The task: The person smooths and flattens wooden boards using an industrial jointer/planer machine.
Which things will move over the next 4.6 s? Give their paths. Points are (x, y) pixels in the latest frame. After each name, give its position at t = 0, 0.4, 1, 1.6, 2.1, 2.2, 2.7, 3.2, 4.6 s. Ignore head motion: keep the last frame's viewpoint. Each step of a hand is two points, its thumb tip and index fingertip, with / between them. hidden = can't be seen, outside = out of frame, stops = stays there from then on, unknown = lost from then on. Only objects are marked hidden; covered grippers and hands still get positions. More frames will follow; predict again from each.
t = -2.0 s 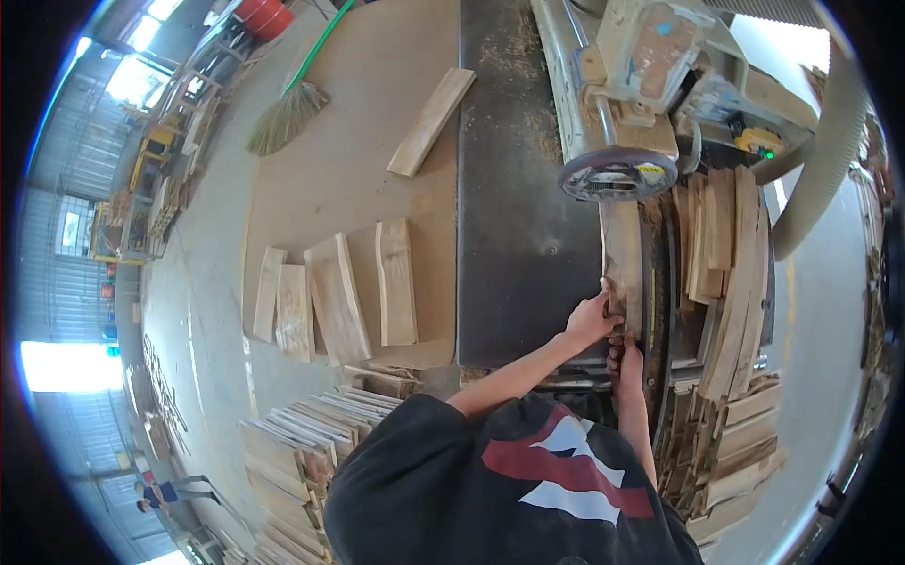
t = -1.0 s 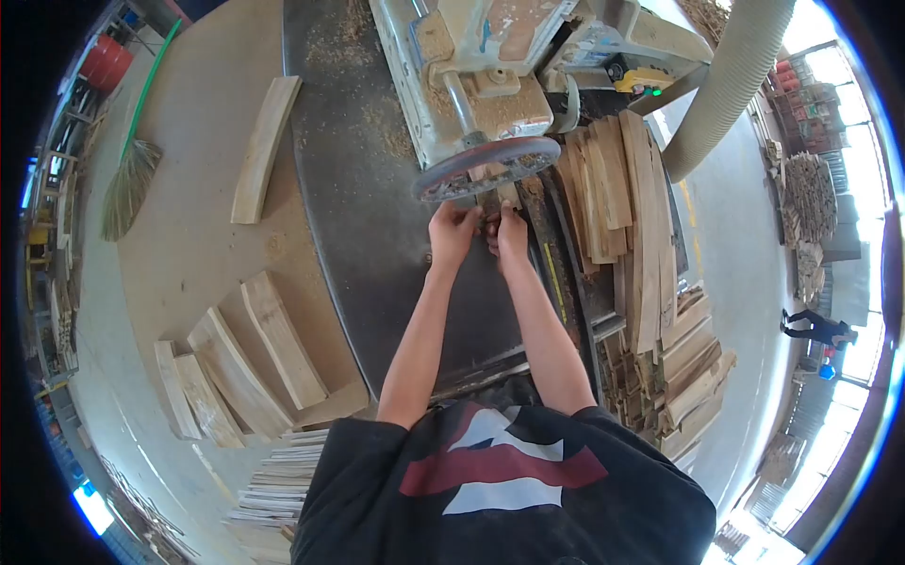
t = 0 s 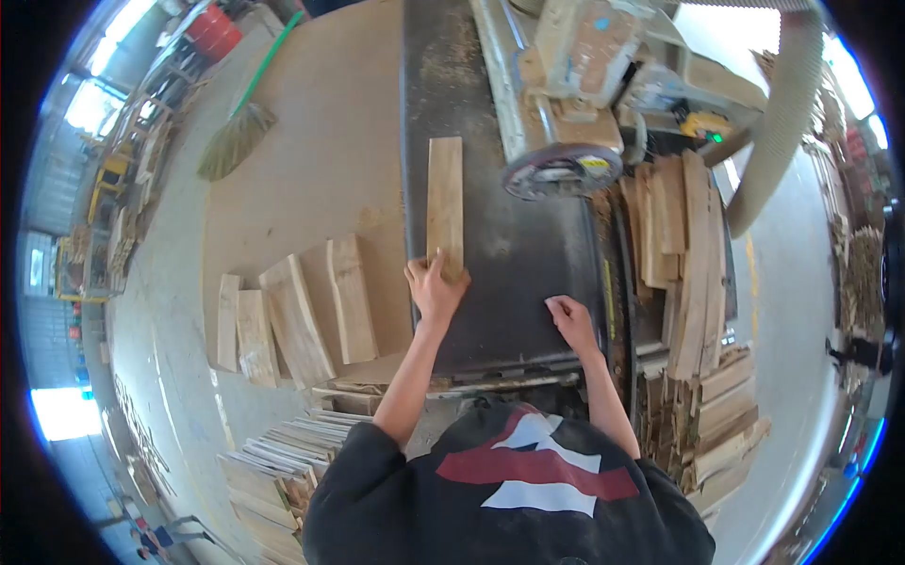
long narrow wooden board: (445, 208) (561, 291) (578, 255) (573, 221) (561, 201) hidden hidden hidden hidden
wavy-edged wooden board: (351, 299) (351, 299) (351, 299) (351, 299) (351, 299) (351, 299) (400, 284) (528, 282) (567, 212)
left hand: (464, 271)/(441, 254) (553, 347)/(535, 300) (583, 293)/(556, 256) (571, 227)/(544, 200) (462, 292)/(449, 273) (407, 302)/(384, 286) (414, 322)/(395, 303) (532, 329)/(521, 293) (507, 327)/(504, 306)
right hand: (551, 300)/(548, 307) (543, 365)/(542, 389) (584, 315)/(569, 333) (575, 245)/(564, 264) (552, 210)/(547, 215) (547, 224)/(543, 220) (551, 298)/(541, 310) (544, 347)/(543, 377) (570, 230)/(561, 249)

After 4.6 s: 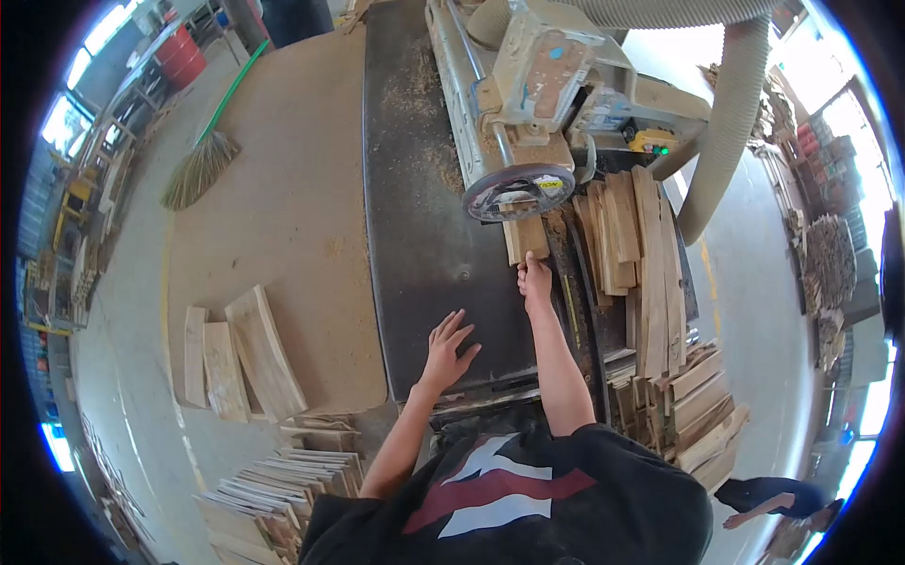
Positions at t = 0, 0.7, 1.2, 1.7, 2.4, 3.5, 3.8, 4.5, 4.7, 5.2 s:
wide pale-edged wooden board: (264, 353) (264, 353) (264, 353) (264, 353) (263, 349) (469, 320) (509, 314) (509, 247) (511, 234) (511, 223)
left hand: (476, 346)/(471, 325) (508, 247)/(506, 246) (431, 431)/(426, 433) (444, 507)/(450, 508) (295, 385)/(250, 376) (479, 406)/(471, 357) (517, 387)/(491, 342) (504, 313)/(481, 264) (500, 288)/(479, 238) (478, 273)/(466, 253)
right hand: (529, 249)/(521, 267) (524, 234)/(516, 249) (520, 284)/(515, 272) (512, 317)/(511, 310) (505, 310)/(511, 305) (504, 394)/(511, 387) (535, 393)/(532, 415) (538, 289)/(529, 305) (536, 265)/(528, 278) (524, 223)/(513, 241)

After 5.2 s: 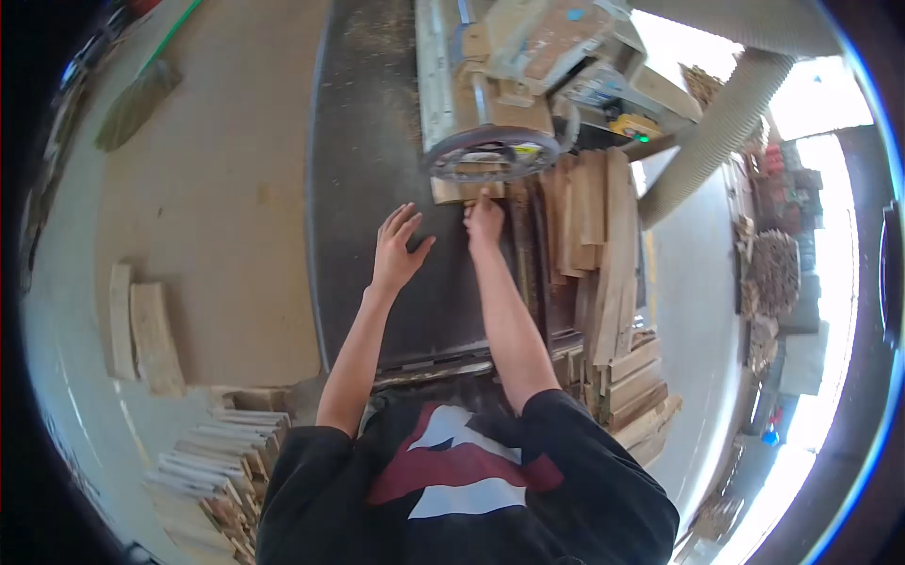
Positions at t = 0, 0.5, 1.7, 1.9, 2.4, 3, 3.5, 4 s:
thick narrow wooden board: (122, 321) (122, 321) (122, 315) (137, 329) (308, 299) (457, 287) (497, 263) (493, 240)
left hand: (428, 238)/(417, 214) (153, 320)/(138, 327) (143, 332)/(120, 343) (172, 357)/(156, 355) (342, 367)/(337, 331) (435, 363)/(436, 328) (469, 332)/(474, 297) (476, 297)/(479, 263)
right hand: (485, 186)/(469, 204) (488, 194)/(476, 206) (375, 296)/(374, 280) (377, 292)/(377, 279) (391, 312)/(391, 314) (474, 333)/(483, 344) (498, 317)/(482, 338) (499, 285)/(484, 303)

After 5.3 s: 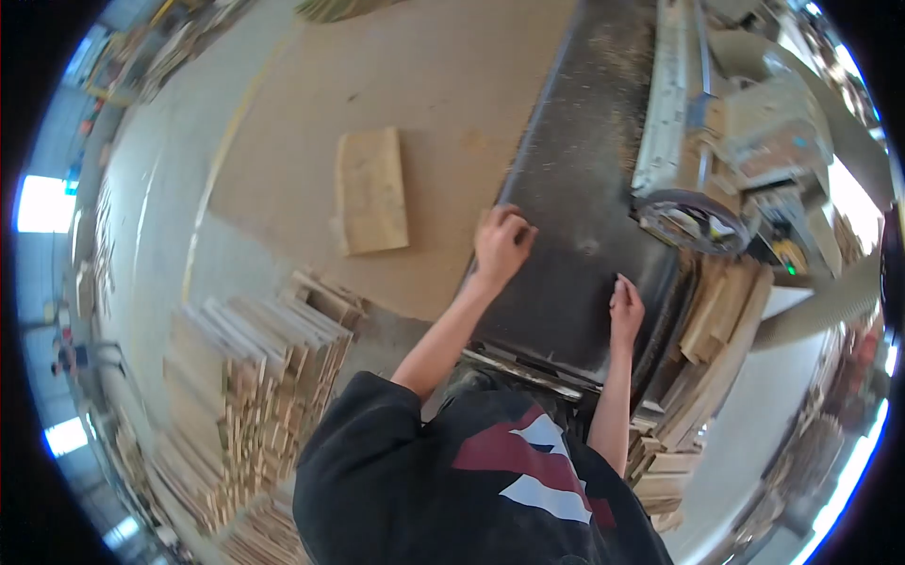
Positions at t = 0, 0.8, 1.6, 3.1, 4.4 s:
short rough-edged wooden board: (371, 191) (477, 242) (583, 301) (670, 227) hidden
thick narrow wooden board: hidden hidden (630, 34) (630, 34) (661, 329)
left hand: (535, 230)/(523, 228) (488, 304)/(451, 245) (548, 352)/(554, 302) (628, 233)/(611, 209) (567, 376)/(591, 327)
right hand: (620, 283)/(616, 276) (647, 261)/(662, 259) (585, 350)/(576, 376) (649, 263)/(657, 254) (551, 382)/(545, 404)

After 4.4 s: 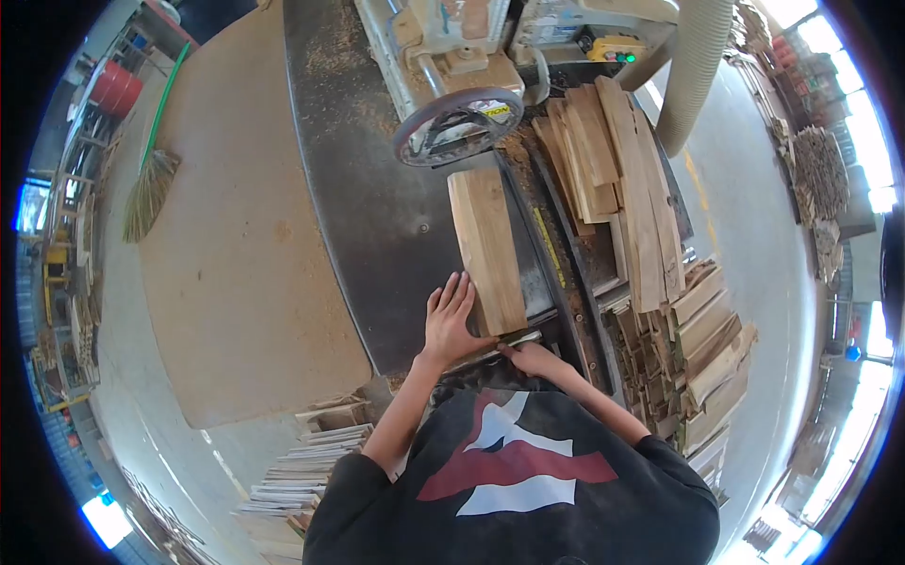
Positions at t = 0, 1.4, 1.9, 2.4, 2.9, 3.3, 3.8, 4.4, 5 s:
thick narrow wooden board: (486, 251) (473, 157) hidden hidden hidden hidden hidden hidden hidden
left hand: (494, 337)/(472, 285) (473, 200)/(458, 188) (463, 312)/(455, 303) (418, 373)/(413, 371) (450, 491)/(455, 484) (395, 544)/(396, 540) outside stops
right hand: (498, 347)/(513, 366) (492, 170)/(482, 189) (472, 195)/(470, 190) (486, 268)/(485, 256) (435, 349)/(428, 335) (400, 373)/(405, 351) (395, 370)/(399, 352) (255, 487)/(252, 477) (272, 535)/(261, 507)

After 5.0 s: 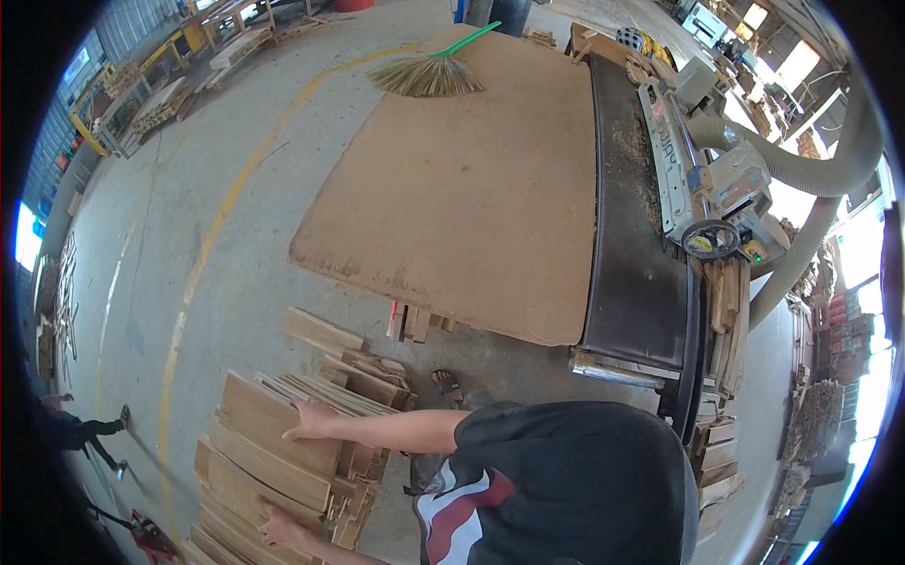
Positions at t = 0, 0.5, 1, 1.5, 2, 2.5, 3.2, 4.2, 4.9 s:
stack of wooden boards: (271, 463) (286, 456) (311, 439) (355, 447) (369, 443) (384, 452) (388, 453) (385, 435) (478, 269)
left hand: (259, 499)/(261, 531) (268, 492)/(267, 522) (287, 501)/(280, 526) (333, 533)/(349, 517) (346, 543)/(346, 510) unknown
right hand: (287, 440)/(295, 399) (304, 442)/(308, 402) (317, 430)/(323, 408) (338, 406)/(350, 410) (332, 398)/(341, 415) (348, 387)/(349, 413) (366, 382)/(366, 405) (422, 346)/(402, 363) (533, 229)/(542, 229)

